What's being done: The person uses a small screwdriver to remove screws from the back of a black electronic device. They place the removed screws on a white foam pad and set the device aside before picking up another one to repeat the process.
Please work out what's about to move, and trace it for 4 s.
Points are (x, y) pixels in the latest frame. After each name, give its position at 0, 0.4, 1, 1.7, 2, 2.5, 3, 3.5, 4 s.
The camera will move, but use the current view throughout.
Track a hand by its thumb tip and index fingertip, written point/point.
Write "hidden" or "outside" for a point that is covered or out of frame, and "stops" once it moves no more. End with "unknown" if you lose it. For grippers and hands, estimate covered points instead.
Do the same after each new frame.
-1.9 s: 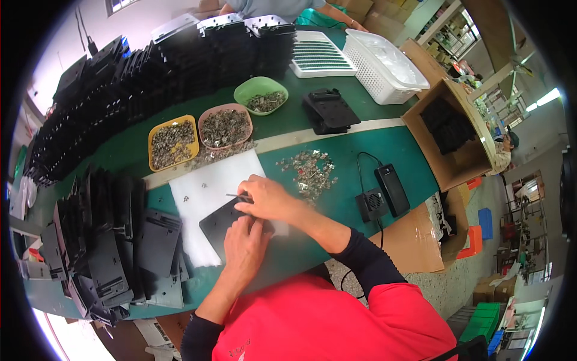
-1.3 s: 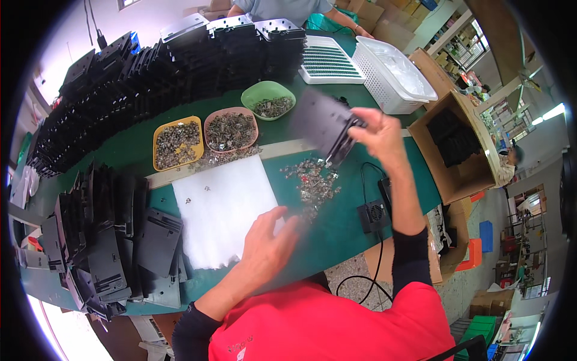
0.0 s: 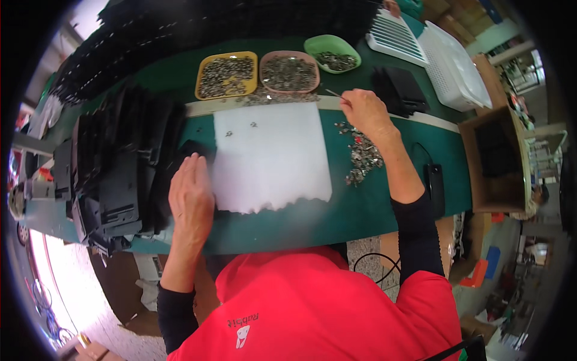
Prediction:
black plastic device cover: (180, 171) (270, 160) (295, 168) (287, 186) (281, 184) (274, 182) (277, 181) (275, 182) (283, 182)
small screwdriver: (339, 97) (344, 119) (362, 129) (334, 150) (344, 150) (328, 162) (324, 161) (319, 162) (318, 149)
small metal contact clip: hidden hidden (337, 140) (310, 152) (311, 149) (312, 149) (309, 150) hidden hidden
left hand: (200, 174)/(200, 156) (259, 180)/(269, 158) (300, 180)/(295, 156) (277, 173)/(265, 163) stops
right hand: (342, 106)/(342, 105) (342, 127)/(344, 124) (340, 145)/(342, 144) (313, 152)/(316, 151) (315, 153)/(316, 153) (313, 155)/(315, 154) (311, 157)/(313, 154) (310, 156)/(312, 153) (310, 149)/(315, 146)

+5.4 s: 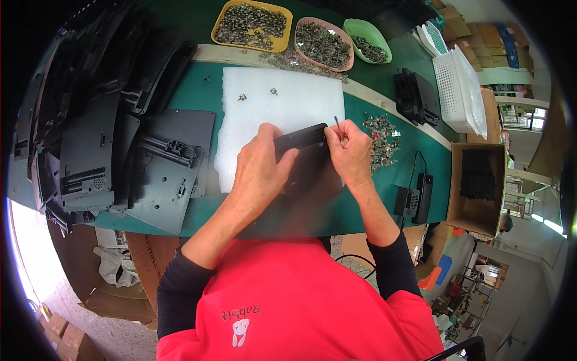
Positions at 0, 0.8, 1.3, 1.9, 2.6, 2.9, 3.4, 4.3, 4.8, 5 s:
small screwdriver: (341, 134) (345, 126) (351, 130) (344, 134) (344, 134) (332, 124) (340, 118) (334, 117) (348, 120) (335, 127)
left hand: (290, 151)/(276, 138) (291, 152)/(276, 140) (292, 153)/(277, 141) (291, 151)/(277, 139) (290, 152)/(276, 138) (291, 151)/(276, 139) (292, 153)/(277, 141) (290, 152)/(276, 140) (290, 148)/(275, 138) (269, 154)/(253, 142)
right hand: (329, 129)/(334, 134) (332, 129)/(336, 135) (332, 129)/(334, 138) (328, 129)/(333, 136) (326, 132)/(332, 135) (329, 131)/(335, 132) (334, 130)/(338, 135) (332, 132)/(336, 135) (329, 126)/(332, 129) (337, 138)/(330, 128)

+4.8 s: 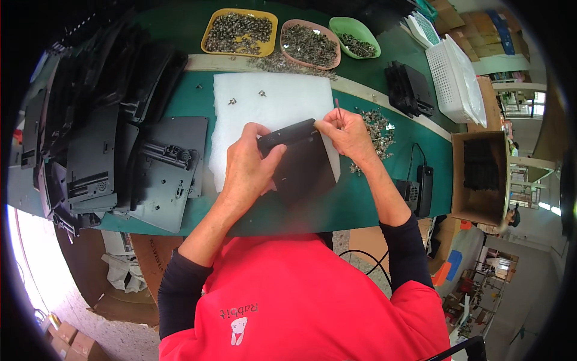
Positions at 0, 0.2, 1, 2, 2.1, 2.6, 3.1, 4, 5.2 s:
black plastic device cover: (298, 162) (287, 162) (296, 168) (298, 176) (296, 176) (289, 169) (282, 172) stops
small screwdriver: (340, 116) (327, 124) (301, 134) (295, 131) (290, 128) (291, 134) (276, 141) (281, 141) hidden
left hand: (282, 147)/(268, 139) (262, 154)/(247, 143) (287, 160)/(284, 134) (290, 158)/(286, 137) (289, 155)/(284, 141) (268, 139)/(261, 133) (269, 144)/(260, 141) (271, 139)/(260, 139) (271, 139)/(261, 140)
right hand: (321, 124)/(325, 127) (328, 135)/(322, 126) (316, 157)/(307, 133) (308, 151)/(302, 129) (305, 148)/(301, 129) (309, 152)/(300, 139) (293, 169)/(284, 140) (304, 167)/(291, 140) (303, 162)/(293, 132)

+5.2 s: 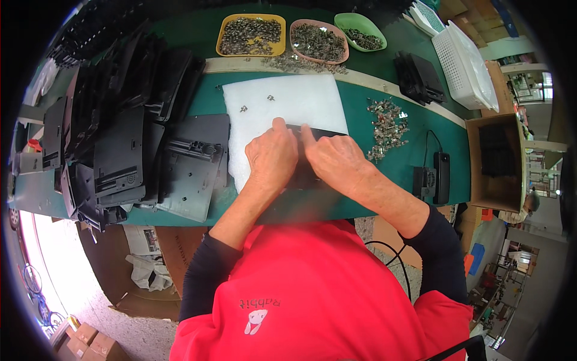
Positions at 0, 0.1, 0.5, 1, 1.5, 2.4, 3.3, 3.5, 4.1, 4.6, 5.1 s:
black plastic device cover: (305, 162) (306, 163) (304, 164) (313, 161) (312, 162) (306, 148) (308, 148) (309, 149) (304, 151) (294, 154) (294, 155)
small screwdriver: hidden hidden hidden (301, 130) (303, 120) (339, 118) (333, 129) (336, 130) (343, 136) (298, 133) (288, 128)
left hand: (290, 132)/(281, 134) (290, 133)/(280, 135) (291, 136)/(281, 139) (291, 133)/(279, 134) (267, 100)/(263, 99) (272, 115)/(269, 113) (263, 129)/(260, 129) (269, 127)/(264, 127) (275, 123)/(270, 129) (270, 128)/(268, 126) (273, 127)/(272, 123)
right hand: (322, 152)/(310, 125) (326, 154)/(312, 125) (320, 156)/(312, 129) (319, 142)/(321, 141) (303, 135)/(310, 129) (321, 127)/(329, 134) (318, 135)/(325, 135) (320, 134)/(327, 135) (326, 138)/(328, 146) (315, 146)/(305, 129) (307, 146)/(296, 125)

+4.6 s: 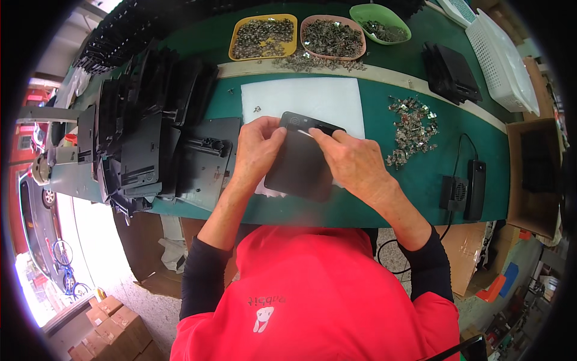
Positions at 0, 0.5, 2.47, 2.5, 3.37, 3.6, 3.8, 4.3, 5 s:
black plastic device cover: (305, 157) (304, 158) (308, 167) (308, 167) (305, 160) (306, 162) (306, 164) (312, 169) (300, 171)
small screwdriver: (309, 135) (300, 129) (338, 88) (338, 90) (336, 124) (336, 128) (331, 128) (329, 129) (335, 131)
left hand: (283, 129)/(283, 127) (285, 129)/(287, 125) (306, 104)/(303, 97) (309, 102)/(307, 97) (294, 135)/(293, 136) (302, 132)/(300, 136) (303, 129)/(300, 135) (306, 134)/(301, 134) (310, 136)/(305, 125)
right hand: (327, 148)/(317, 131) (320, 148)/(309, 127) (320, 91)/(324, 95) (319, 96)/(323, 101) (329, 136)/(333, 131) (329, 137)/(329, 131) (330, 137)/(327, 129) (326, 139)/(324, 131) (325, 144)/(324, 138)

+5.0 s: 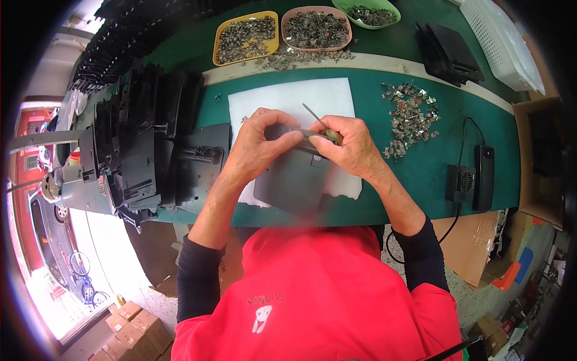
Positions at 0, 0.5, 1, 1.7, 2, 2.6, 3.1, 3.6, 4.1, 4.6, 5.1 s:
small screwdriver: (325, 127) (326, 112) (312, 134) (308, 141) (308, 141) (305, 142) (305, 140) (310, 143) (310, 142) (306, 140) hidden
left hand: (299, 135)/(294, 124) (295, 138)/(293, 134) (292, 132)/(291, 131) (292, 136)/(290, 132) (284, 137)/(289, 131) (286, 139)/(288, 133) (287, 137)/(283, 132) (286, 142)/(280, 125) (287, 142)/(281, 130) (287, 141)/(283, 131) (284, 138)/(281, 124)
right hand: (315, 142)/(315, 136) (333, 126)/(326, 118) (324, 152)/(329, 151) (327, 146)/(318, 145) (328, 147)/(319, 143) (324, 149)/(317, 145) (320, 152)/(322, 151) (328, 151)/(324, 144) (327, 151)/(325, 145) (326, 156)/(329, 155) (322, 145)/(324, 142)

